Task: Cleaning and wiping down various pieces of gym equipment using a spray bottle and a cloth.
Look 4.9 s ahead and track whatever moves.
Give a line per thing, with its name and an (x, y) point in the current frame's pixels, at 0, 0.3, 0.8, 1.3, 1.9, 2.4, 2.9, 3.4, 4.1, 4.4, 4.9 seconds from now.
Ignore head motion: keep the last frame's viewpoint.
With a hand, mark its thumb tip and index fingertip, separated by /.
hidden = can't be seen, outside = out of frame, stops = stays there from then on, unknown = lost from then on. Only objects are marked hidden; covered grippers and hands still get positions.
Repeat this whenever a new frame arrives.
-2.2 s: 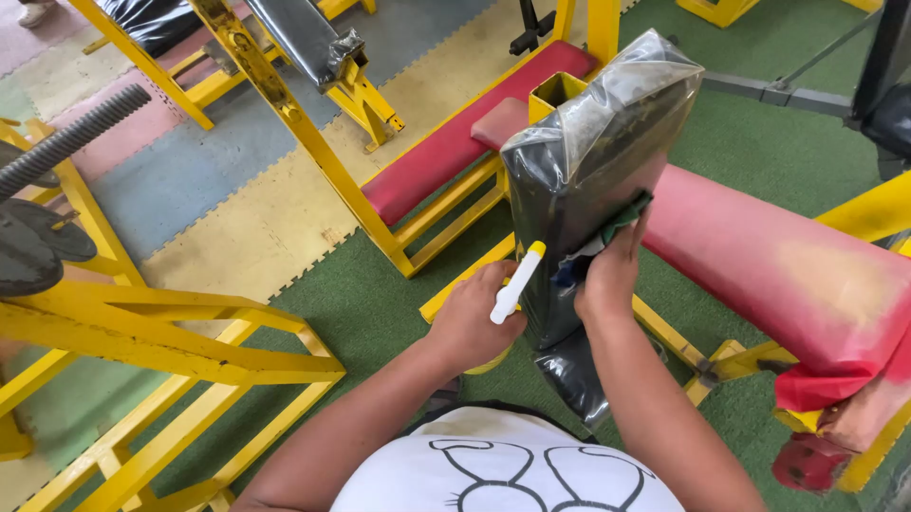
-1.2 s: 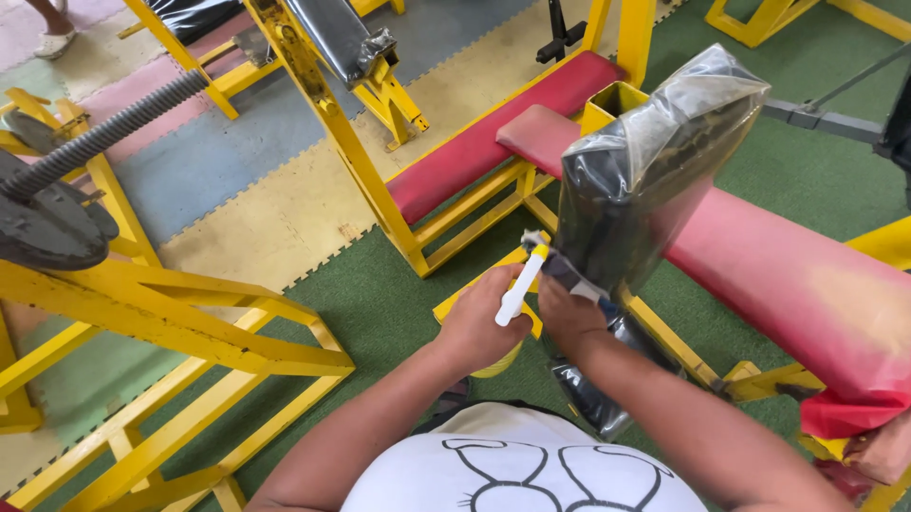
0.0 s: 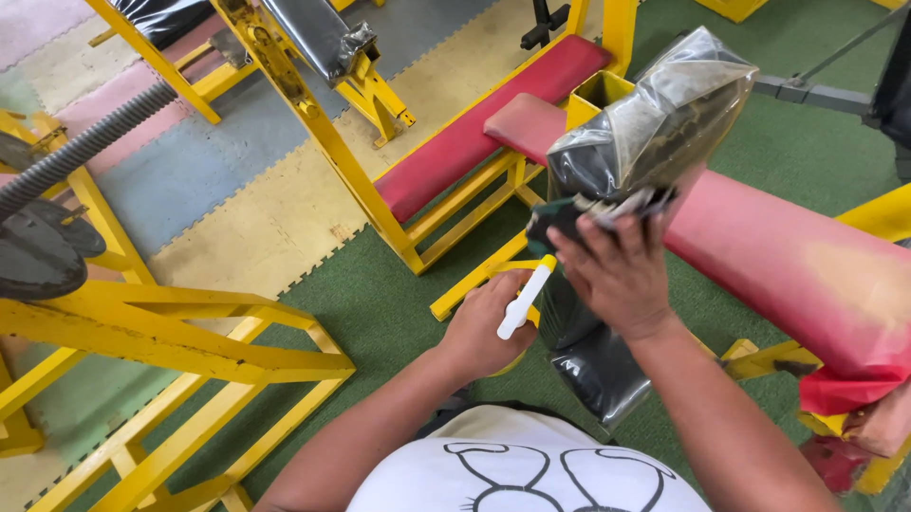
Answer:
yellow spray bottle with white trigger head: (514, 316) (514, 313) (525, 314) (532, 312) (540, 322) (541, 321) (538, 318) (543, 319) (550, 333) (542, 360) (528, 360)
dark multicolored cleaning cloth: (598, 215) (641, 143) (637, 241) (610, 165) (667, 91) (684, 85) (618, 204) (636, 131) (613, 237) (581, 233) (591, 284)
left hand: (528, 329)/(530, 273) (529, 324)/(531, 271) (540, 326)/(541, 272) (552, 320)/(551, 257) (557, 332)/(558, 274) (558, 333)/(559, 274) (553, 329)/(553, 271) (558, 336)/(556, 277) (562, 352)/(565, 292) (558, 375)/(552, 312) (542, 373)/(537, 317)
right hand: (563, 255)/(552, 230) (624, 195)/(663, 124) (624, 244)/(651, 224) (604, 188)/(626, 133) (656, 91)/(691, 52) (678, 108)/(710, 68) (613, 207)/(648, 185) (593, 176)/(658, 117) (611, 238)/(617, 225) (575, 243)/(590, 216) (574, 297)/(596, 273)

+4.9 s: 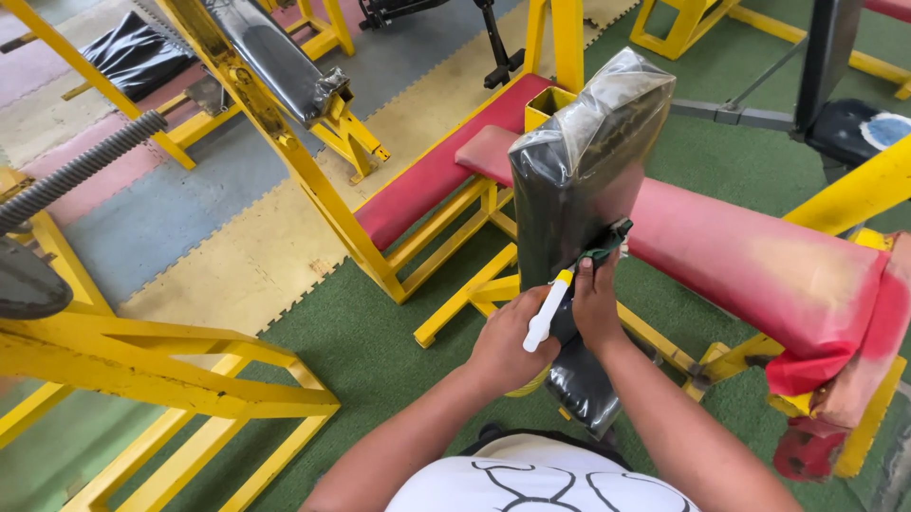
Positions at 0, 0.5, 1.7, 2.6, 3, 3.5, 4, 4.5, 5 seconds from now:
yellow spray bottle with white trigger head: (538, 330) (527, 379) (501, 322) (476, 308) (481, 315) (483, 305) (482, 311) (470, 299) (470, 299)
dark multicolored cleaning cloth: (604, 246) (586, 234) (576, 232) (523, 193) (518, 235) (543, 140) (513, 231) (575, 101) (496, 212)
left hand: (551, 343)/(549, 289) (539, 394)/(535, 340) (514, 335)/(498, 299) (492, 308)/(469, 272) (496, 317)/(474, 281) (498, 309)/(474, 268) (497, 313)/(478, 277) (485, 297)/(461, 261) (484, 296)/(459, 262)
right hand: (585, 261)/(610, 234) (567, 269)/(600, 222) (582, 215)/(581, 208) (498, 212)/(524, 170) (528, 230)/(530, 222) (547, 154)/(572, 90) (517, 225)/(526, 200) (548, 164)/(548, 127) (505, 233)/(469, 234)

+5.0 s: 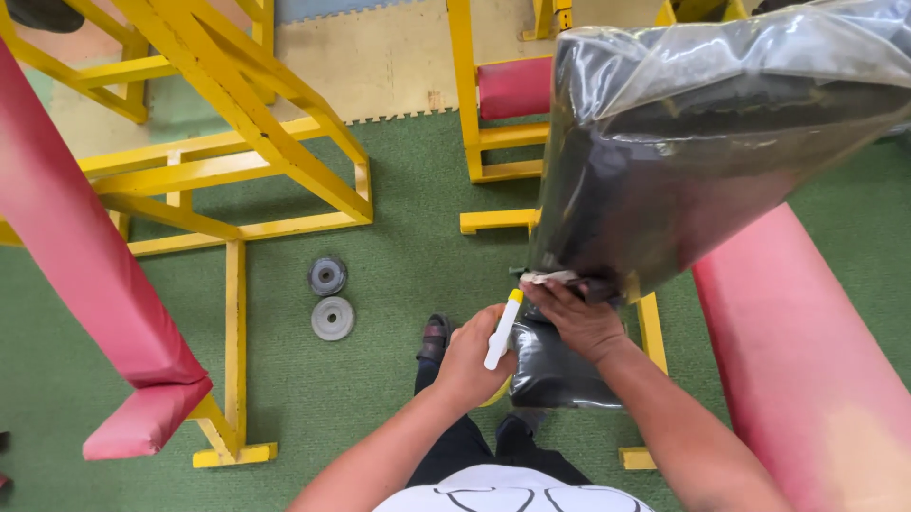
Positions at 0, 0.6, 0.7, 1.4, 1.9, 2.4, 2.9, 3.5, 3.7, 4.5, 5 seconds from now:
yellow spray bottle with white trigger head: (497, 348) (497, 348) (498, 348) (491, 344) (524, 234) (515, 206) (540, 217) (544, 223) (537, 224) (497, 290) (460, 287)
dark multicolored cleaning cloth: (562, 283) (633, 246) (647, 217) (641, 245) (600, 94) (632, 79) (713, 69) (687, 45) (704, 68) (632, 217) (664, 210)
left hand: (511, 354)/(506, 309) (505, 353)/(505, 308) (509, 356)/(509, 311) (505, 353)/(511, 301) (549, 244)/(549, 168) (550, 215)/(546, 143) (569, 215)/(558, 138) (567, 220)/(551, 144) (560, 221)/(547, 148) (525, 310)/(537, 242) (483, 305)/(495, 237)
right hand: (559, 307)/(526, 288) (614, 272)/(584, 255) (613, 258)/(609, 222) (587, 273)/(628, 229) (577, 69)/(634, 52) (583, 112)/(626, 44) (699, 51)/outside (688, 10)/(723, 26) (672, 56)/(702, 23) (574, 233)/(607, 187) (573, 211)/(610, 155)

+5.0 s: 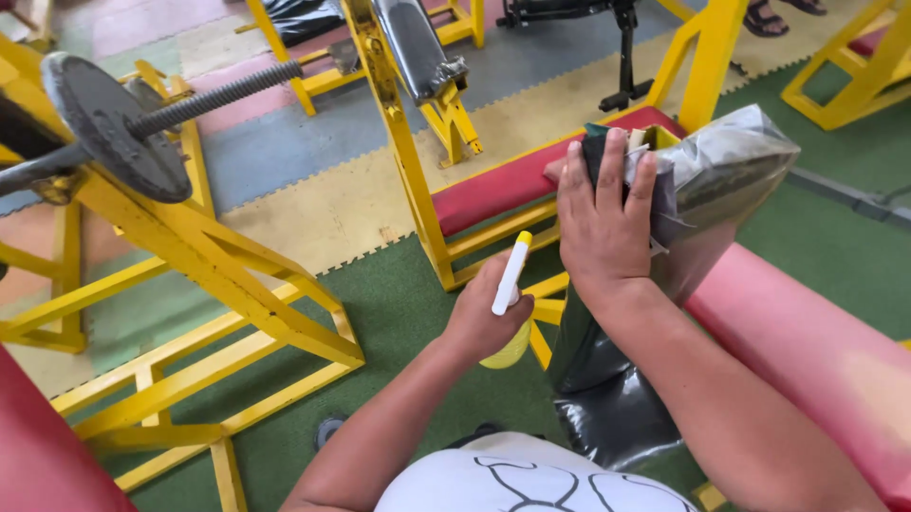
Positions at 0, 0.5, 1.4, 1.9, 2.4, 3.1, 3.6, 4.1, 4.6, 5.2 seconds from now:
yellow spray bottle with white trigger head: (505, 296) (512, 284) (531, 282) (554, 309) (544, 306) (528, 314) (542, 307) (549, 324) (573, 372) (585, 451)
dark multicolored cleaning cloth: (623, 174) (598, 277) (600, 272) (623, 359) (657, 197) (599, 314) (624, 258) (649, 206) (651, 336) (645, 489)
left hand: (529, 301)/(516, 248) (530, 291)/(528, 247) (542, 288)/(539, 247) (561, 325)/(560, 289) (555, 315)/(552, 277) (536, 323)/(533, 286) (553, 313)/(551, 274) (566, 332)/(564, 283) (589, 382)/(598, 337) (599, 470)/(631, 433)
right hand: (568, 199)/(576, 157) (564, 294)/(568, 258) (575, 289)/(566, 258) (620, 388)/(615, 387) (626, 235)/(607, 213) (576, 338)/(569, 310) (594, 283)/(581, 249) (642, 219)/(678, 178) (657, 331)/(683, 314) (679, 489)/(648, 470)

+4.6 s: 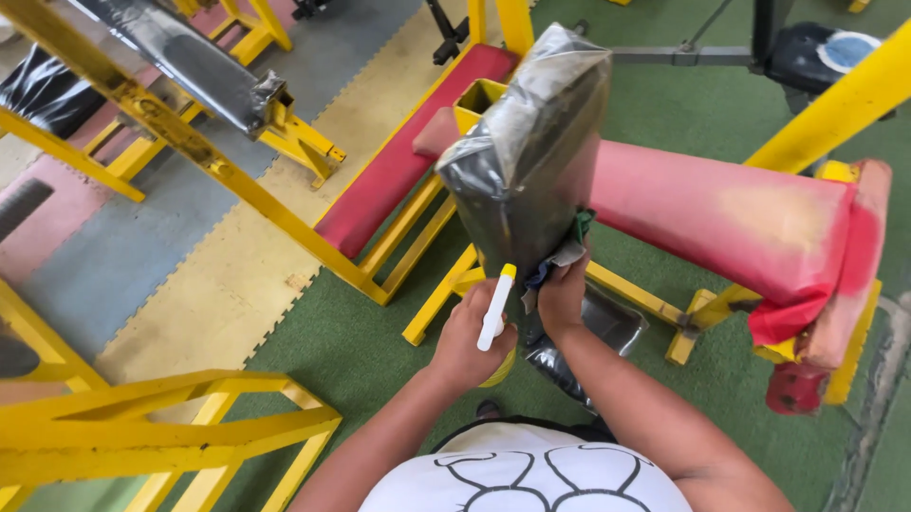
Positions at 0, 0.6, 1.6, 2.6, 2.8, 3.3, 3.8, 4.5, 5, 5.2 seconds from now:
yellow spray bottle with white trigger head: (491, 327) (522, 399) outside outside outside outside (687, 445) (629, 344) (621, 338) (624, 331)
dark multicolored cleaning cloth: (561, 259) (600, 395) (720, 510) outside outside outside (767, 488) (687, 350) (662, 331) (659, 327)
left hand: (509, 331)/(503, 284) (540, 411)/(559, 365) outside/(711, 489) outside/(734, 500) outside/(739, 507) outside/(747, 493) (696, 454)/(708, 413) (632, 349)/(653, 329) (622, 344)/(641, 323) (626, 336)/(645, 318)
right hand: (563, 252)/(584, 226) (628, 384)/(598, 377) (763, 499)/(724, 478) outside/(748, 494) outside/(750, 500) outside/(756, 499) (806, 484)/(774, 465) (669, 346)/(687, 329) (635, 328)/(648, 310) (639, 330)/(645, 310)

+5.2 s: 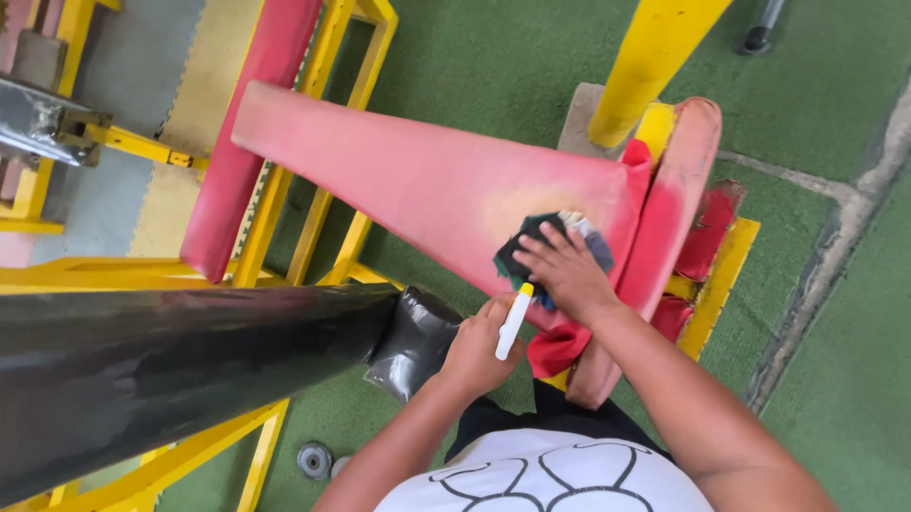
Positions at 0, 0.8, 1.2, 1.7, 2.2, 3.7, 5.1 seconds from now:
yellow spray bottle with white trigger head: (507, 338) (510, 324) (516, 338) (508, 360) (524, 469) outside outside
dark multicolored cleaning cloth: (552, 253) (580, 201) (580, 190) (576, 270) (619, 350) outside outside
left hand: (515, 341)/(516, 295) (518, 326)/(511, 281) (527, 342)/(516, 294) (518, 361)/(509, 314) (542, 484)/(524, 408) outside outside
right hand: (538, 276)/(521, 251) (577, 211)/(577, 179) (573, 206)/(572, 172) (572, 285)/(567, 253) (623, 339)/(608, 313) outside outside

